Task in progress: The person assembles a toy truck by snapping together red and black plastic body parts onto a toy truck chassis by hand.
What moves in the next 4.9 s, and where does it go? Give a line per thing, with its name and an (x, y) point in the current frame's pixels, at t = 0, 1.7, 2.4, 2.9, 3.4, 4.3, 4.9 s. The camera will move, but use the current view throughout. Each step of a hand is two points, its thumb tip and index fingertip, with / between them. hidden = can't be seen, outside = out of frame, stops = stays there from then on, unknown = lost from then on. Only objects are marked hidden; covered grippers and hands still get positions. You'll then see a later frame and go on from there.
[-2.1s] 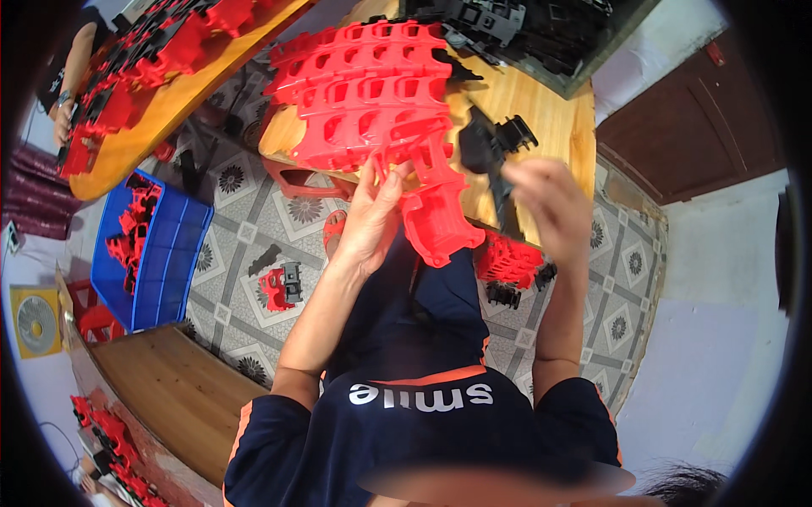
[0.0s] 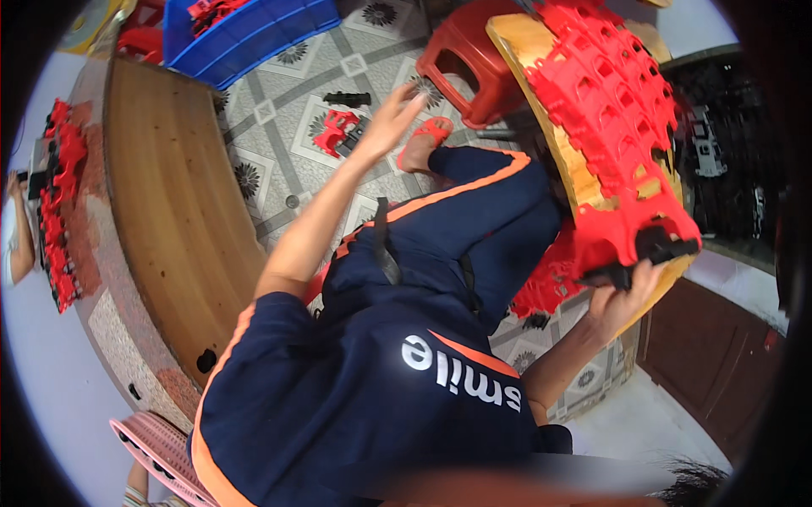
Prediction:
red toy truck body: (631, 228) (41, 222) hidden hidden hidden hidden hidden
black toy truck chassis: (641, 257) (25, 230) hidden hidden hidden hidden hidden
red toy truck body: (334, 132) (334, 132) (353, 139) (357, 140) (311, 142) (326, 72) (344, 30)
black toy truck chassis: (346, 99) (346, 99) (346, 99) (353, 119) (339, 112) (336, 36) (368, 25)
left hand: (428, 126)/(411, 105) (40, 235)/(47, 237) (358, 150)/(332, 131) (359, 152)/(336, 129) (291, 133)/(299, 137) (301, 59)/(307, 60) (343, 21)/(329, 9)
right hand: (643, 259)/(658, 234) (446, 104)/(437, 86) (378, 81)/(377, 75) (346, 106)/(355, 106) (335, 103)/(337, 100) (344, 44)/(326, 33) (357, 26)/outside

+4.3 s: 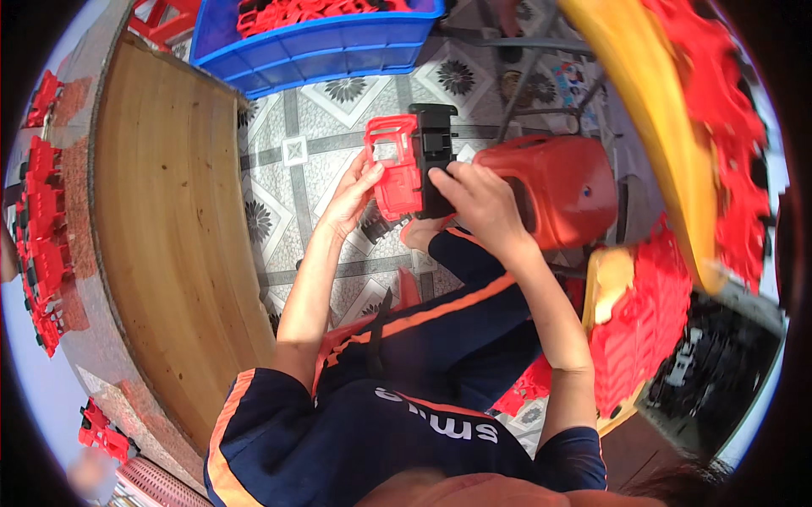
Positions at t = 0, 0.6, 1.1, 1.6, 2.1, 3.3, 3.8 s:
red toy truck body: (393, 165) (461, 185) (324, 160) (80, 307) hidden hidden hidden
black toy truck chassis: (435, 155) outside outside (66, 285) hidden hidden hidden
black toy truck chassis: (378, 226) (378, 226) (378, 226) (378, 226) (378, 226) (598, 433) (623, 421)
left hand: (380, 164)/(378, 147) (495, 248)/(462, 155) (394, 356)/(203, 215) (53, 306)/(50, 288) (332, 101)/(301, 94) (569, 400)/(603, 399) (591, 374)/(614, 380)
right hand: (452, 199)/(437, 174) (510, 278)/(546, 248) (442, 324)/(445, 169) (488, 242)/(483, 204) (465, 207)/(463, 194) (593, 452)/(596, 447) (593, 385)/(605, 384)

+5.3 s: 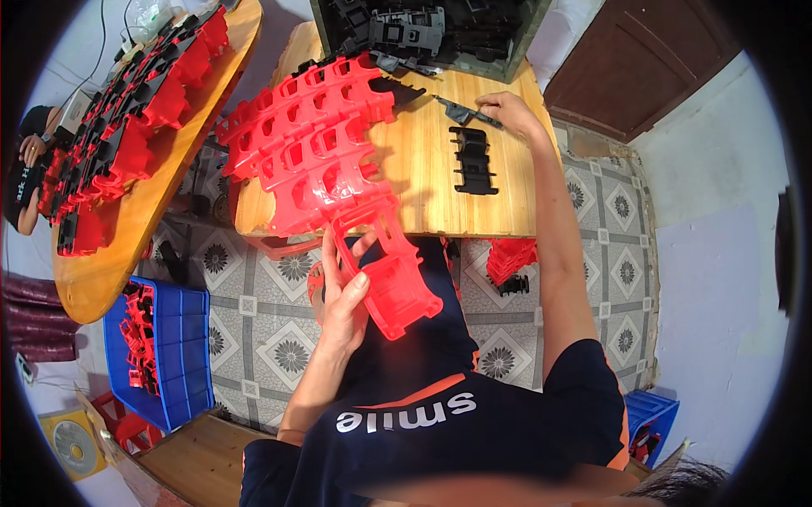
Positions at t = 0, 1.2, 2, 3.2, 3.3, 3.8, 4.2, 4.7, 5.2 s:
black toy truck chassis: (467, 114) (354, 201) (137, 504) hidden hidden hidden hidden hidden hidden
black toy truck chassis: (473, 161) (473, 161) (473, 161) (473, 161) (473, 161) (473, 161) (498, 136) (497, 161) (504, 191)
red toy truck body: (381, 264) (310, 232) (129, 500) hidden hidden hidden hidden hidden hidden
red toy truck body: (349, 171) hidden hidden (363, 169) (387, 156) (380, 223) (361, 254) (365, 257) (372, 239)
left hand: (365, 276)/(332, 224) (343, 223)/(284, 185) (135, 498)/(138, 503) (322, 238)/(303, 200) (354, 215)/(342, 175) (385, 243)/(342, 202) (321, 282)/(363, 241) (327, 264)/(348, 233) (342, 242)/(332, 212)
right hand: (477, 104)/(476, 100) (366, 252)/(362, 217) (186, 275)/(172, 234) (389, 196)/(387, 178) (415, 180)/(411, 167) (479, 155)/(480, 129) (505, 142)/(496, 142) (545, 145)/(545, 133) (522, 190)/(516, 175)

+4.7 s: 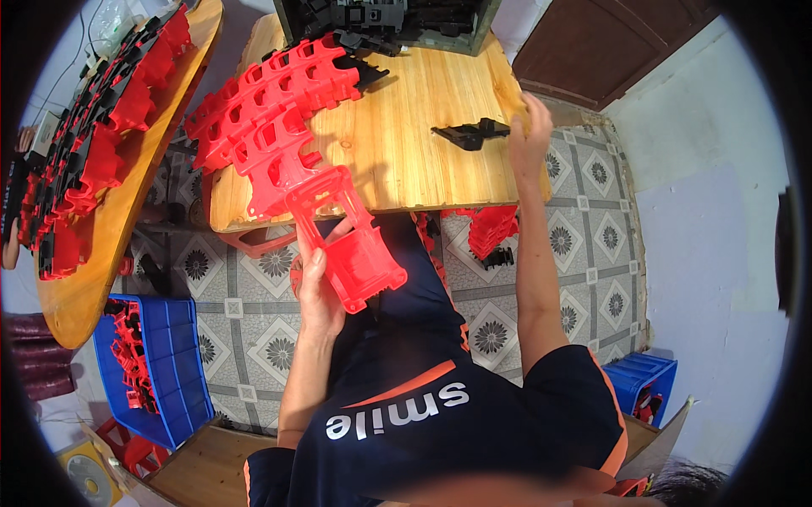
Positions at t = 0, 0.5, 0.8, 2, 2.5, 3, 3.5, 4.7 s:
black toy truck chassis: (471, 132) (481, 160) (437, 170) (346, 226) (172, 292) outside hidden hidden
red toy truck body: (345, 238) (351, 220) (369, 206) (317, 238) (151, 312) outside hidden hidden
red toy truck body: (282, 171) (282, 171) (282, 171) (282, 171) hidden hidden hidden (385, 136)
left hand: (306, 247)/(325, 215) (319, 223)/(307, 195) (353, 214)/(307, 188) (342, 237)/(296, 192) (157, 312)/(131, 295) unknown
right hand: (519, 112)/(518, 100) (499, 158)/(491, 143) (461, 200)/(463, 177) (325, 177)/(329, 153) (215, 296)/(197, 265) (224, 323)/(209, 313) (285, 302)/(270, 292) (431, 205)/(436, 182)

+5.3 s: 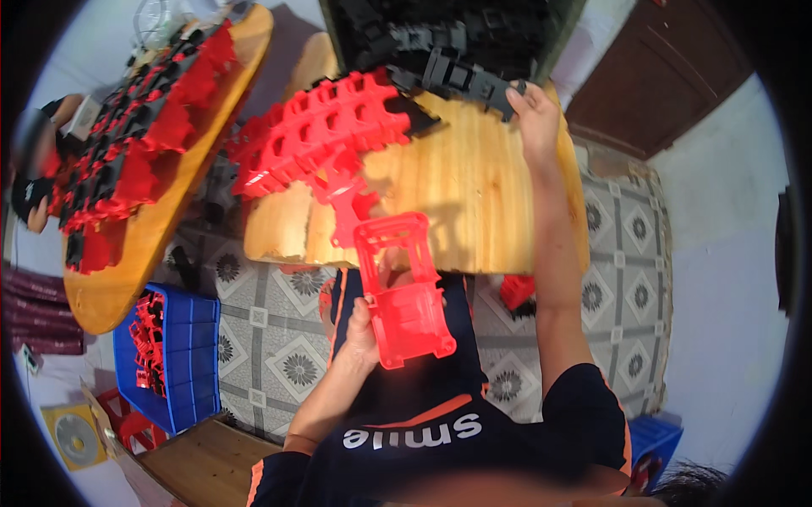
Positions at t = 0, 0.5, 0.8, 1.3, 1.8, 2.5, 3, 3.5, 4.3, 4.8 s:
red toy truck body: (402, 289) (421, 282) (427, 267) (399, 283) (378, 279) (187, 323) (74, 306) (72, 295) (39, 285) (39, 285)
black toy truck chassis: (472, 84) (496, 180) (495, 210) (431, 268) (418, 279) (214, 267) (56, 309) (54, 295) (43, 257) (43, 257)
assembled red and black toy truck: hidden hidden hidden hidden hidden (87, 247) (87, 247) (76, 229) (64, 223) (55, 218)
assembled red and black toy truck: hidden hidden hidden hidden hidden (120, 186) (120, 186) (120, 186) (120, 186) (92, 226)
assembled red and black toy truck: hidden hidden hidden hidden hidden (165, 105) (165, 105) (165, 105) (165, 105) (147, 141)
left hand: (349, 301)/(397, 254) (387, 298)/(401, 246) (415, 288)/(375, 227) (415, 294)/(372, 226) (400, 269)/(364, 220) (262, 337)/(170, 297) (62, 297)/(61, 297) (59, 288)/(59, 285) (64, 206)/(41, 204) (133, 224)/(98, 199)
right hand: (509, 88)/(508, 81) (512, 204)/(509, 182) (512, 249)/(517, 228) (444, 312)/(448, 290) (406, 240)/(415, 203) (273, 300)/(264, 237) (80, 262)/(60, 200) (71, 242)/(69, 211) (102, 113)/(100, 75) (170, 146)/(147, 128)

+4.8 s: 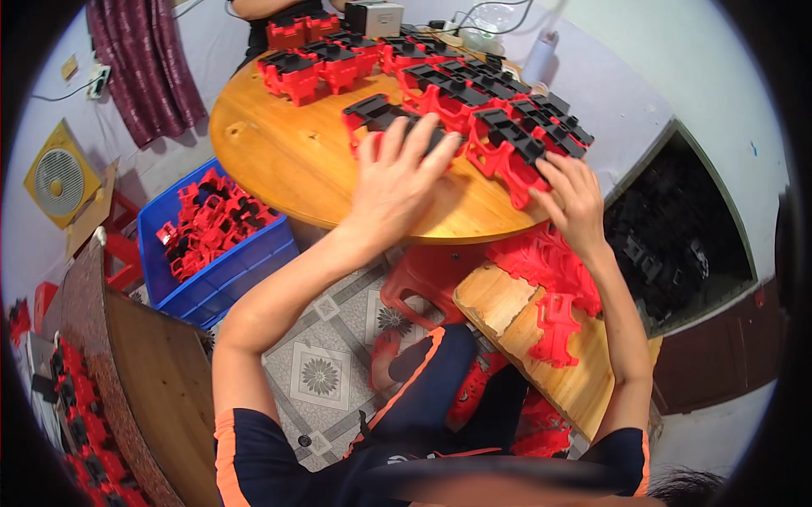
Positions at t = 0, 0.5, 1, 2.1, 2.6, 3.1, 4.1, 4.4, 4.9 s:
red toy truck body: (554, 330) (554, 330) (554, 330) (539, 340) (540, 349) (545, 365) (529, 367) (526, 356) (349, 195)
black toy truck chassis: (623, 321) (623, 321) (623, 321) (623, 321) (616, 365) (603, 375) (567, 382) (561, 382) (361, 216)
assembled red and black toy truck: (396, 129) (322, 94) (319, 98) hidden hidden hidden hidden hidden hidden
assembled red and black toy truck: (510, 155) (407, 101) (399, 98) hidden hidden hidden hidden hidden hidden
assembled red and black toy truck: (556, 132) (556, 132) (538, 136) hidden hidden hidden hidden hidden (551, 155)
left hand: (428, 183)/(454, 136) (348, 123)/(348, 71) (467, 151)/(495, 129) (555, 345)/(521, 300) (539, 337)/(537, 323) (549, 366)/(536, 327) (552, 382)/(525, 322) (544, 371)/(525, 322) (346, 208)/(283, 188)
right hand: (535, 193)/(542, 162) (415, 122)/(418, 97) (580, 122)/(590, 133) (569, 370)/(571, 355) (605, 388)/(611, 379) (603, 363)/(606, 350) (546, 396)/(564, 393) (562, 355)/(574, 337) (553, 380)/(558, 313)

